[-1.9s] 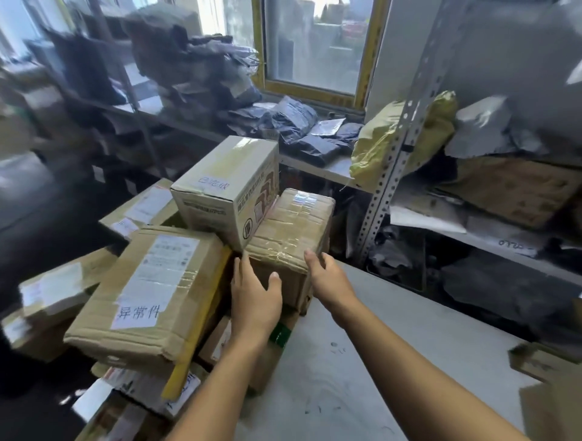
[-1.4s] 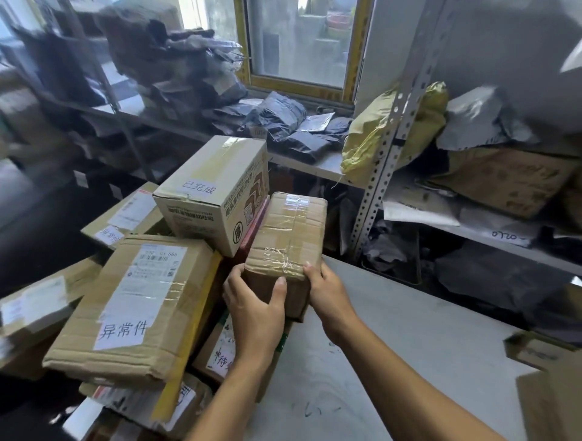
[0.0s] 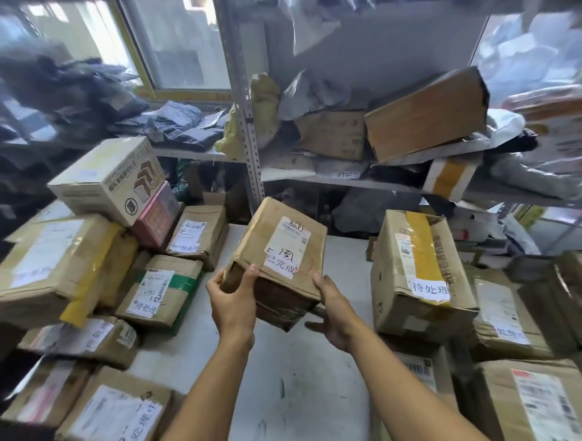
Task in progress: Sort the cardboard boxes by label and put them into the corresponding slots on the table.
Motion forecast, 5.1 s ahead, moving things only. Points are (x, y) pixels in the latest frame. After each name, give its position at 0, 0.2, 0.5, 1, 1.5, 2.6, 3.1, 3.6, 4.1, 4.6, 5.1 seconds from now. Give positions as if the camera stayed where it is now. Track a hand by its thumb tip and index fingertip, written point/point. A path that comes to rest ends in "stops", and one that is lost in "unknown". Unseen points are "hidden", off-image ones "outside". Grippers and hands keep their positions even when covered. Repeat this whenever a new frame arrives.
brown box marked 8685 and 已完成: (277, 259) (279, 266) (285, 276) (313, 235) (515, 218) outside outside outside outside outside outside
left hand: (255, 265)/(228, 266) (254, 280)/(235, 287) (257, 303)/(250, 309) (282, 256)/(275, 250) (509, 247)/(484, 224) outside outside outside outside outside outside
right hand: (312, 273)/(314, 275) (308, 280)/(304, 266) (319, 290)/(316, 269) (357, 245)/(348, 231) outside outside outside outside outside outside outside

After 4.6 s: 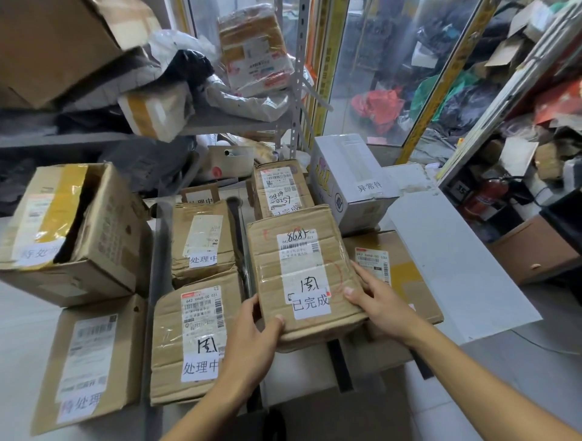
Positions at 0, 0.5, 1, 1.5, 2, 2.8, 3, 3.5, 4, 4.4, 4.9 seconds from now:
brown box marked 8685 and 已完成: (304, 275) (291, 275) (295, 274) (299, 274) stops
left hand: (280, 318)/(268, 295) (265, 318)/(259, 293) (265, 313)/(257, 289) (273, 308)/(262, 285) (279, 304)/(259, 282) (271, 281)/(246, 251) (250, 266)/(228, 235) outside outside outside outside
right hand: (341, 290)/(342, 259) (330, 292)/(326, 262) (335, 290)/(327, 264) (337, 285)/(330, 261) (338, 285)/(333, 266) (325, 265)/(338, 231) (291, 258)/(304, 218) outside/(13, 179) outside outside outside

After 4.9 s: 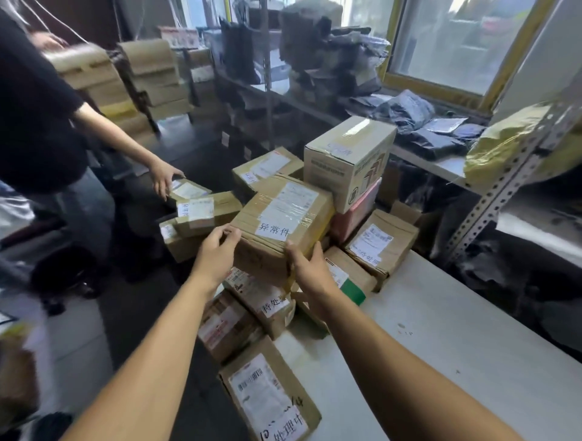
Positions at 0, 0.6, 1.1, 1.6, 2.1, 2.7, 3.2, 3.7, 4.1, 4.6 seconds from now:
brown 异常件 box with loose yellow tape: (282, 223) (311, 276) outside outside hidden hidden hidden hidden hidden hidden
left hand: (238, 228)/(244, 231) (270, 286)/(268, 271) outside/(491, 424) outside unknown
right hand: (287, 236)/(316, 238) (342, 294)/(337, 272) outside outside unknown

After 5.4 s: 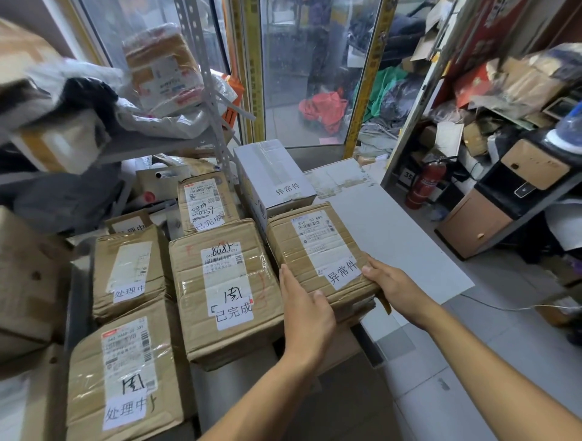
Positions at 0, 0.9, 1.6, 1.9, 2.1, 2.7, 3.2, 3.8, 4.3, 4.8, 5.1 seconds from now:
brown 异常件 box with loose yellow tape: (323, 256) (320, 239) stops
left hand: (316, 291)/(283, 260) (62, 275)/(53, 255) outside outside outside outside outside outside outside outside outside
right hand: (361, 266)/(356, 254) (93, 277)/(105, 224) outside outside outside outside outside outside outside outside outside

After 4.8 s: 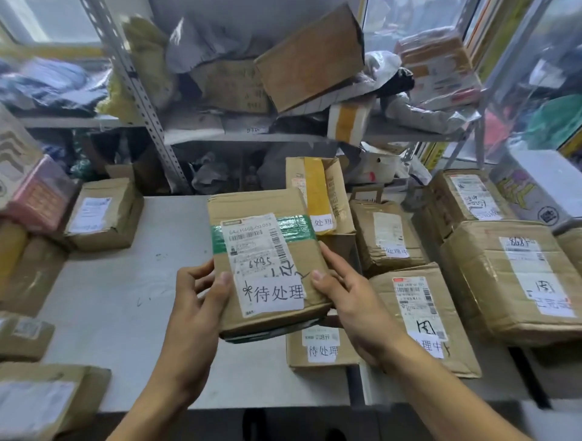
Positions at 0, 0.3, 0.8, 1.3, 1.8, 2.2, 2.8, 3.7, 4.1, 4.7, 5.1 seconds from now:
待处理 box with green tape: (266, 264) (254, 316) (314, 325) (326, 313) stops
small flat 处理中 box: (45, 398) (45, 398) (45, 398) (45, 398) (45, 398) (45, 398) (45, 398) (113, 304) (165, 216) (379, 136) (402, 200)
left hand: (220, 276)/(217, 264) (205, 349)/(196, 336) (281, 338)/(276, 326) (299, 322)/(290, 311) (272, 317)/(260, 301) (141, 331)/(131, 322) outside (103, 317)/(84, 300) (158, 229)/(156, 222) (369, 139)/(348, 145) (400, 200)/(395, 205)
right hand: (308, 274)/(311, 242) (302, 333)/(302, 292) (347, 340)/(350, 317) (354, 333)/(361, 306) (337, 309)/(349, 272) (184, 311)/(191, 272) (52, 382)/(62, 354) (125, 304)/(140, 291) (188, 219)/(199, 197) (402, 142)/(407, 129) (416, 205)/(414, 200)

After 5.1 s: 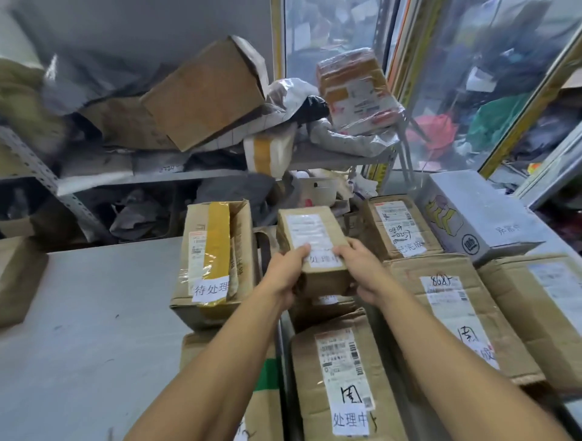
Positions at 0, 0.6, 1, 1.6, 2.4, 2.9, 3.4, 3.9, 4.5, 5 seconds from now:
small flat 处理中 box: (314, 247) (315, 258) (318, 257) (344, 253) (344, 253) (344, 253) (344, 253) (344, 253) (344, 253) hidden
white printed carton labeled 已完成: outside outside outside outside outside outside outside outside (56, 205) (381, 199)
left hand: (310, 248)/(309, 250) (316, 258)/(296, 257) (316, 252)/(293, 230) (219, 221)/(212, 198) outside outside outside outside outside (363, 256)/(317, 183)
right hand: (332, 249)/(332, 241) (336, 264)/(341, 253) (334, 255)/(347, 237) (237, 229)/(247, 196) outside outside outside outside (3, 250)/(53, 225) (441, 243)/(390, 234)

